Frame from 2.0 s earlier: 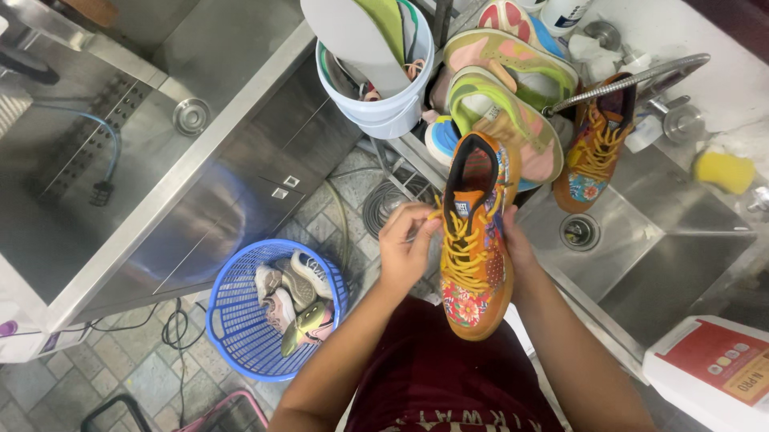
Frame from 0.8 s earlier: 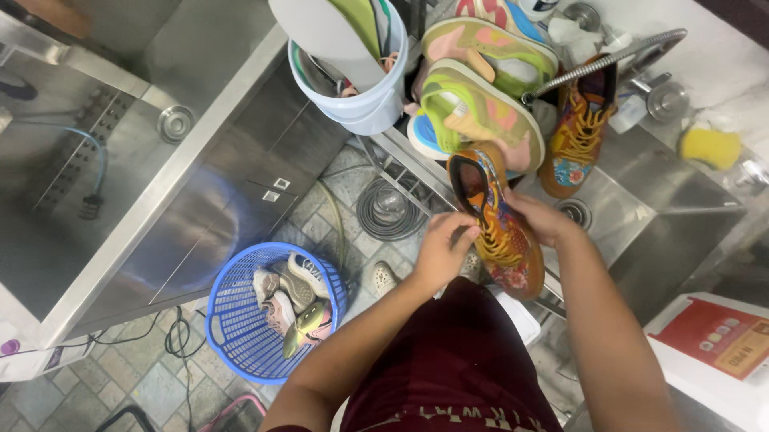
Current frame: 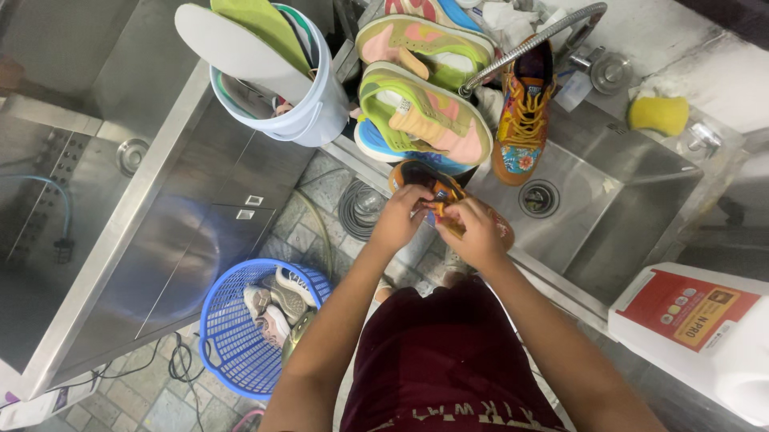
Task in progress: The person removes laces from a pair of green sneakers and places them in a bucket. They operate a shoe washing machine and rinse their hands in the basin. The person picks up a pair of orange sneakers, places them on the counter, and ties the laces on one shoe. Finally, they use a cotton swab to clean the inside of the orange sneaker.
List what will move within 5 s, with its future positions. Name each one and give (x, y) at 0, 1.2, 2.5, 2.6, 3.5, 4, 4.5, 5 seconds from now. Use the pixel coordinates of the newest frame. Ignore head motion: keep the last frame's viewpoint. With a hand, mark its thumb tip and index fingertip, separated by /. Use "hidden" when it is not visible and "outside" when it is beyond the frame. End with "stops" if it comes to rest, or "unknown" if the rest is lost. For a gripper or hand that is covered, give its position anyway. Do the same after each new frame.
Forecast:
orange floral sneaker with yellow laces: (452, 206) (447, 209) (446, 222) (443, 222) (429, 235) (448, 223) (445, 217) (447, 212)
left hand: (426, 212)/(431, 196) (429, 218)/(435, 196) (439, 205)/(433, 209) (436, 210)/(431, 211) (432, 188)/(418, 205) (427, 177)/(417, 195) (426, 175)/(419, 195) (432, 168)/(425, 189)
right hand: (438, 225)/(448, 212) (470, 220)/(476, 222) (448, 204)/(451, 200) (441, 207)/(448, 206) (430, 227)/(435, 223) (462, 203)/(463, 196) (445, 220)/(444, 210) (456, 208)/(454, 202)

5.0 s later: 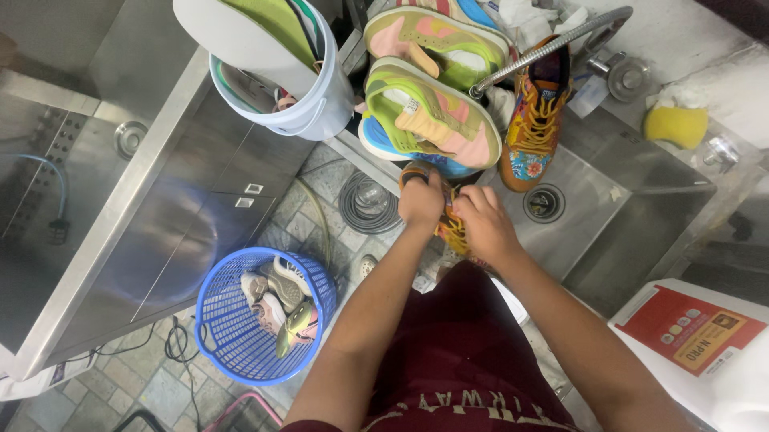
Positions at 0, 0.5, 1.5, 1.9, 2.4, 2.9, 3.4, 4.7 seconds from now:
orange floral sneaker with yellow laces: (449, 216) (452, 216) (459, 216) (461, 216) (461, 221) (463, 217) (466, 226) (462, 214)
left hand: (436, 170)/(428, 190) (437, 168)/(428, 189) (440, 165)/(429, 185) (443, 166)/(431, 187) (443, 167)/(430, 189) (442, 166)/(432, 187) (450, 171)/(438, 190) (463, 213)/(462, 199)
right hand: (459, 215)/(458, 208) (464, 213)/(462, 207) (462, 206)/(473, 207) (476, 227)/(480, 225) (461, 214)/(467, 211) (468, 216)/(474, 216) (479, 226)/(484, 228) (476, 203)/(474, 188)

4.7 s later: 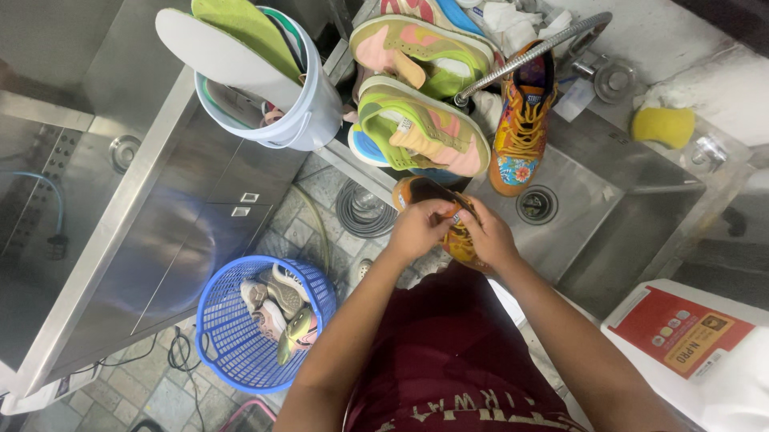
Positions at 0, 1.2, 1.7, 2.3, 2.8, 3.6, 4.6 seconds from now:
orange floral sneaker with yellow laces: (449, 223) (389, 200) (382, 204) (406, 210) (421, 218) (450, 220) (437, 231)
left hand: (451, 223)/(450, 209) (422, 241)/(405, 239) (413, 245)/(407, 244) (419, 251)/(415, 247) (418, 227)/(408, 224) (448, 219)/(436, 215) (451, 226)/(443, 225)
right hand: (463, 212)/(462, 197) (443, 224)/(441, 225) (437, 222)/(441, 215) (449, 208)/(436, 181) (451, 210)/(445, 181) (468, 232)/(452, 225) (464, 230)/(465, 227)

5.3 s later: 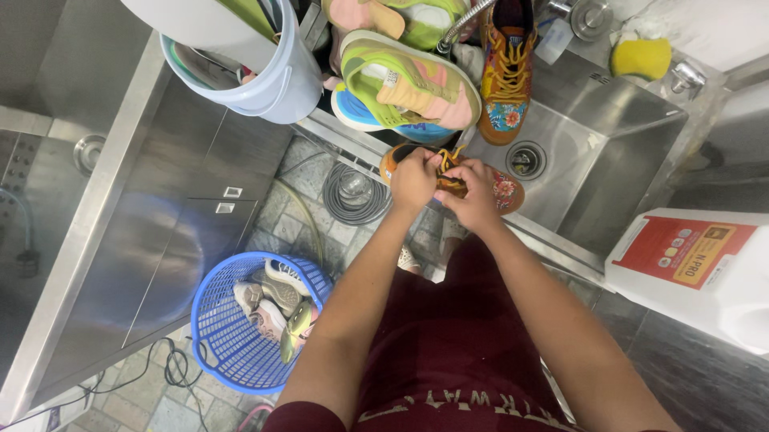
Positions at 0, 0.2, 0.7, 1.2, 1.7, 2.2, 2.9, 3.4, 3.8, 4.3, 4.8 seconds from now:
orange floral sneaker with yellow laces: (452, 179) (453, 178) (453, 178) (451, 184) (441, 189) (398, 220) hidden hidden hidden hidden hidden
left hand: (438, 156)/(433, 159) (433, 155)/(429, 160) (427, 154)/(424, 158) (432, 138)/(431, 145) (409, 185)/(412, 179) (298, 341)/(303, 329) outside outside outside outside outside
right hand: (437, 197)/(448, 177) (438, 192)/(448, 180) (436, 193)/(449, 185) (433, 198)/(443, 191) (439, 210)/(441, 204) (321, 297)/(315, 294) outside outside outside outside outside

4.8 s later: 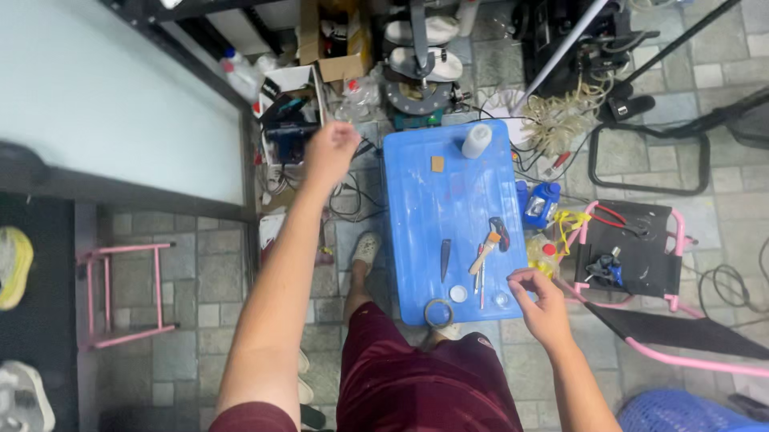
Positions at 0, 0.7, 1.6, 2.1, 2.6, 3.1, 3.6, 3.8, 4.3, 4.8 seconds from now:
round tub of cotton swabs: hidden outside (426, 91) (413, 83) (372, 63) outside outside outside hidden hidden
small bunch of cotton swabs: hidden hidden hidden hidden (374, 83) (309, 41) (311, 63) (378, 108) outside outside
left hand: (356, 139)/(349, 133) outside (412, 110)/(433, 90) (406, 88)/(416, 78) (354, 18)/(357, 8) outside (265, 16)/(269, 13) (344, 64)/(348, 62) outside outside
right hand: (512, 285)/(512, 282) (462, 254)/(464, 253) (472, 126)/(439, 103) (457, 114)/(422, 94) (364, 110)/(397, 67) outside outside (411, 59)/(385, 32) outside outside

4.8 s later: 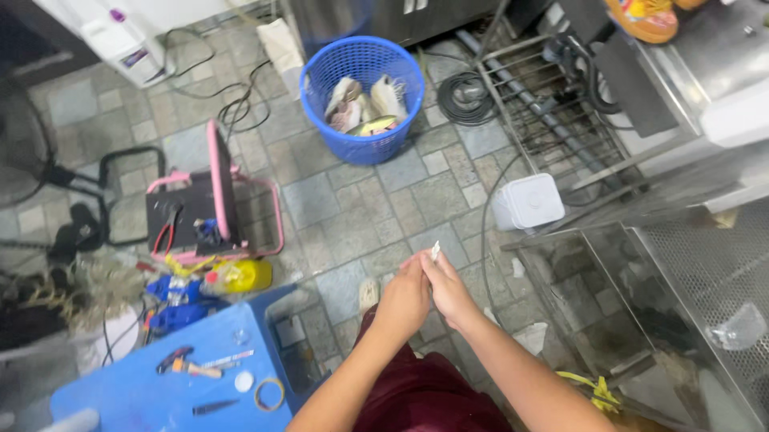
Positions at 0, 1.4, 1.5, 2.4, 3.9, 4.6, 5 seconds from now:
small bunch of cotton swabs: (434, 253) outside outside outside outside stops
single cotton swab: hidden hidden hidden outside hidden (737, 52) (737, 53)
flexible metal faucet spout: hidden outside outside outside outside outside (732, 26)
left hand: (425, 277)/(425, 266) outside outside outside outside outside outside/(711, 4)
right hand: (425, 259)/(412, 263) outside outside outside outside (747, 48)/(742, 55) (754, 58)/(748, 61)

